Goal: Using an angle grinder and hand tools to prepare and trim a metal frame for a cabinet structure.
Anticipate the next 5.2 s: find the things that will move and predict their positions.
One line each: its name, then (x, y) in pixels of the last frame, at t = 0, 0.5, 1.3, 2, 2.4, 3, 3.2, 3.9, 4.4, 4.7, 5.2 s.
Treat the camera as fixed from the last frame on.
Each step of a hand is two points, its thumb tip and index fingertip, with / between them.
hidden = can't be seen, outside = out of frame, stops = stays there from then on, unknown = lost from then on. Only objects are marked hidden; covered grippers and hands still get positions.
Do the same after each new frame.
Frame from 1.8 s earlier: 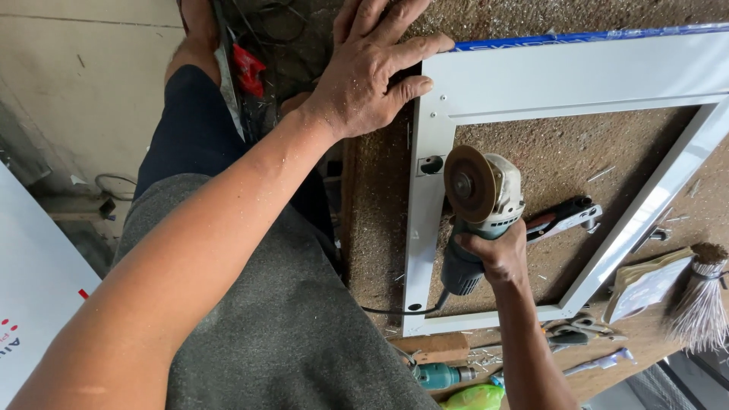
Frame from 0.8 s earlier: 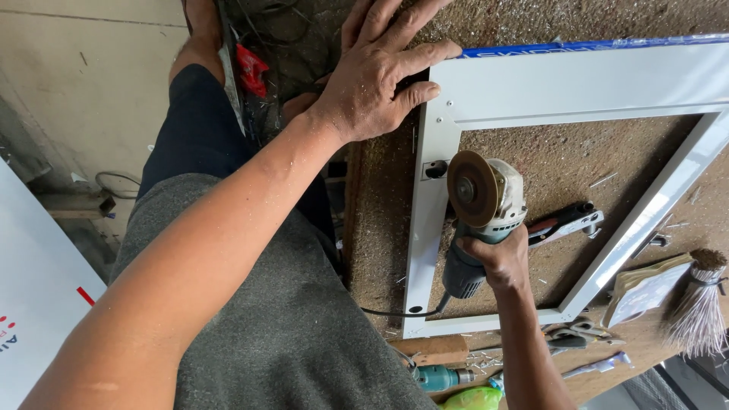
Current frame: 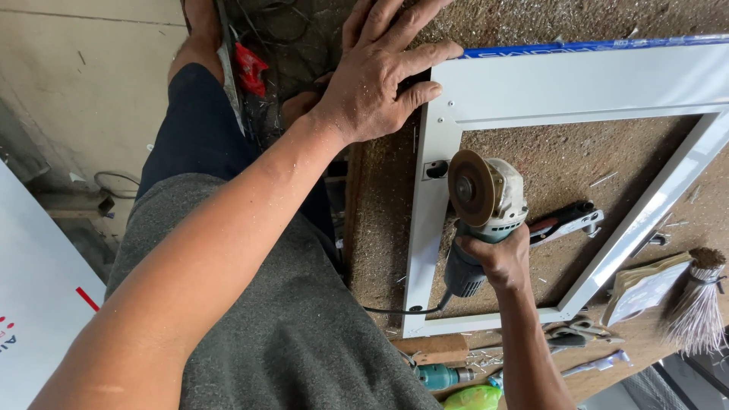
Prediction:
teal angle grinder with brown disc: (482, 224) (482, 224) (487, 235) (467, 380) (451, 400) (505, 308) (503, 306) (493, 306) stops
left hand: (446, 80)/(463, 42) (448, 80)/(465, 43) (452, 88)/(476, 47) (403, 376)/(396, 344) outside/(402, 381) (428, 178)/(455, 175) (441, 151)/(466, 159) (440, 156)/(443, 155) (447, 161)/(446, 160) (442, 154)/(440, 153) (448, 156)/(448, 155)
right hand: (463, 240)/(472, 216) (463, 240)/(472, 213) (470, 254)/(482, 217) (476, 397)/(483, 369) (446, 397)/(445, 372) (488, 298)/(499, 303) (487, 296)/(498, 306) (432, 229)/(454, 247) stops

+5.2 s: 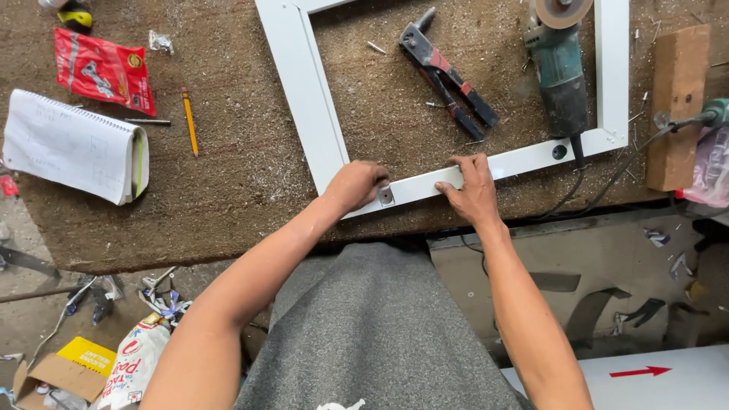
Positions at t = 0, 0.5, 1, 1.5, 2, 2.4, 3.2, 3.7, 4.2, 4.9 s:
left hand: (385, 185)/(386, 182) (382, 211)/(388, 188) (388, 196)/(387, 181) (390, 196)/(390, 200) (390, 193)/(389, 200) (387, 197)/(389, 199) (363, 223)/(352, 166) (362, 223)/(351, 164) stops
right hand: (436, 185)/(451, 161) (439, 185)/(450, 162) (438, 184)/(451, 161) (438, 184)/(451, 161) (439, 184)/(451, 161) (439, 185)/(451, 160) (392, 183)/(394, 186) (394, 180)/(392, 179) (400, 171)/(396, 162) (390, 207)/(389, 202)

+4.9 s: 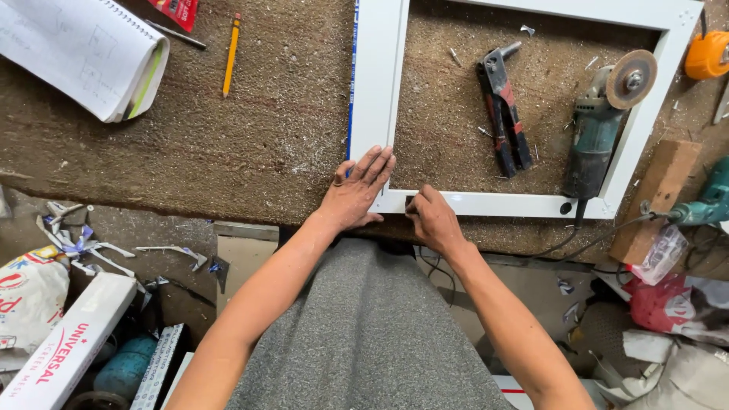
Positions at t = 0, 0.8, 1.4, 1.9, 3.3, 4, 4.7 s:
teal angle grinder with brown disc: (599, 128) (599, 128) (599, 128) (599, 128) (599, 128) (613, 137) (633, 253)
left hand: (376, 222)/(392, 162) (376, 222)/(392, 161) (376, 222)/(394, 162) (375, 223)/(393, 162) (416, 272)/(410, 250) (485, 233)/(500, 184) (578, 307)/(584, 264)
right hand: (410, 214)/(413, 210) (412, 213)/(417, 214) (412, 210)/(417, 216) (416, 213)/(416, 217) (398, 218)/(393, 189) (587, 150)/(605, 126) (632, 253)/(634, 236)

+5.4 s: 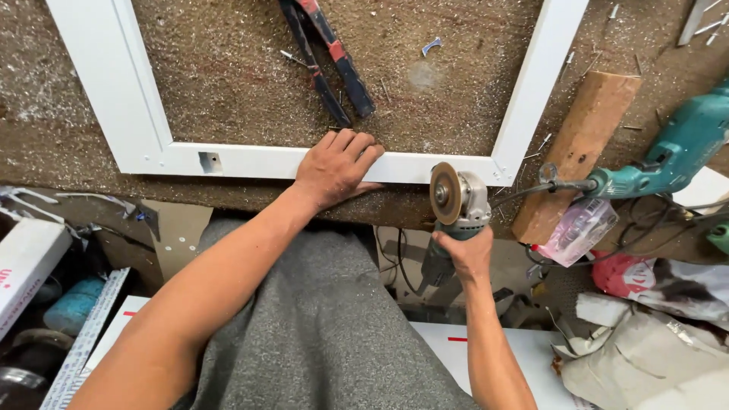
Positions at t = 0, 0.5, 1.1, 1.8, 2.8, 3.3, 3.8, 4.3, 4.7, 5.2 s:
teal angle grinder with brown disc: (456, 222) (459, 218) (457, 220) (458, 221) (458, 222) (460, 222) (475, 229) (457, 222) stops

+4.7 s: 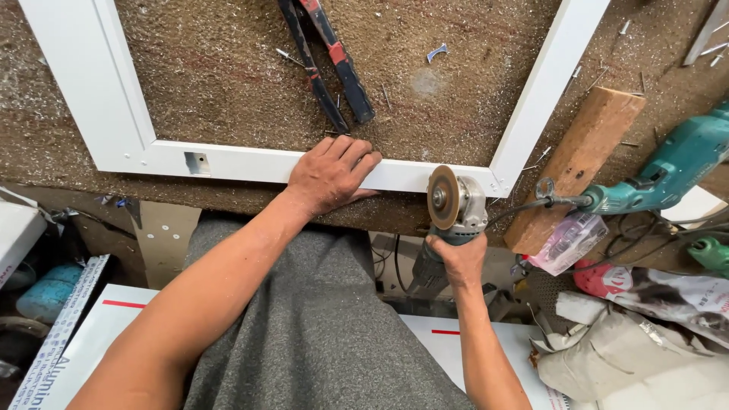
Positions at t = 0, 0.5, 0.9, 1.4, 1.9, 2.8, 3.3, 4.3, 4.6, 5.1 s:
teal angle grinder with brown disc: (452, 229) (451, 229) (451, 229) (464, 235) (463, 233) (464, 232) (465, 232) (465, 231) (465, 230) (491, 258)
left hand: (377, 190)/(371, 157) (374, 191)/(372, 156) (374, 191)/(371, 157) (377, 188)/(373, 156) (377, 190)/(373, 156) (376, 190)/(373, 156) (376, 189)/(372, 156) (375, 189)/(372, 157) (373, 189)/(372, 157) (360, 196)/(359, 167)
right hand: (427, 238)/(450, 216) (424, 240)/(449, 217) (426, 240)/(448, 218) (437, 237)/(462, 215) (437, 238)/(459, 217) (439, 238)/(458, 221) (438, 240)/(459, 223) (439, 240)/(460, 223) (438, 238)/(460, 221) (464, 267)/(486, 232)

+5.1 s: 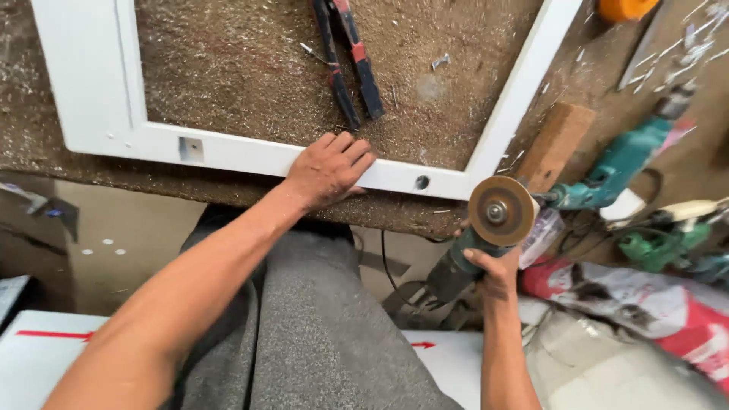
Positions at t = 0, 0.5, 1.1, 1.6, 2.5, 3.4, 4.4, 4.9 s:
teal angle grinder with brown disc: (484, 243) (443, 173) (423, 174) stops
left hand: (363, 189)/(366, 160) (308, 165)/(204, 105) (293, 166)/(201, 106) (291, 170)/(198, 108) (291, 171)/(198, 110) (291, 171)/(199, 109) (295, 162)/(199, 108) (297, 161)/(197, 112)
right hand: (461, 252)/(478, 220) (436, 196)/(433, 174) (418, 199)/(418, 164) (417, 202)/(416, 173) (417, 204)/(418, 174) (419, 207)/(413, 173) (424, 198)/(426, 171) (421, 201)/(423, 177)

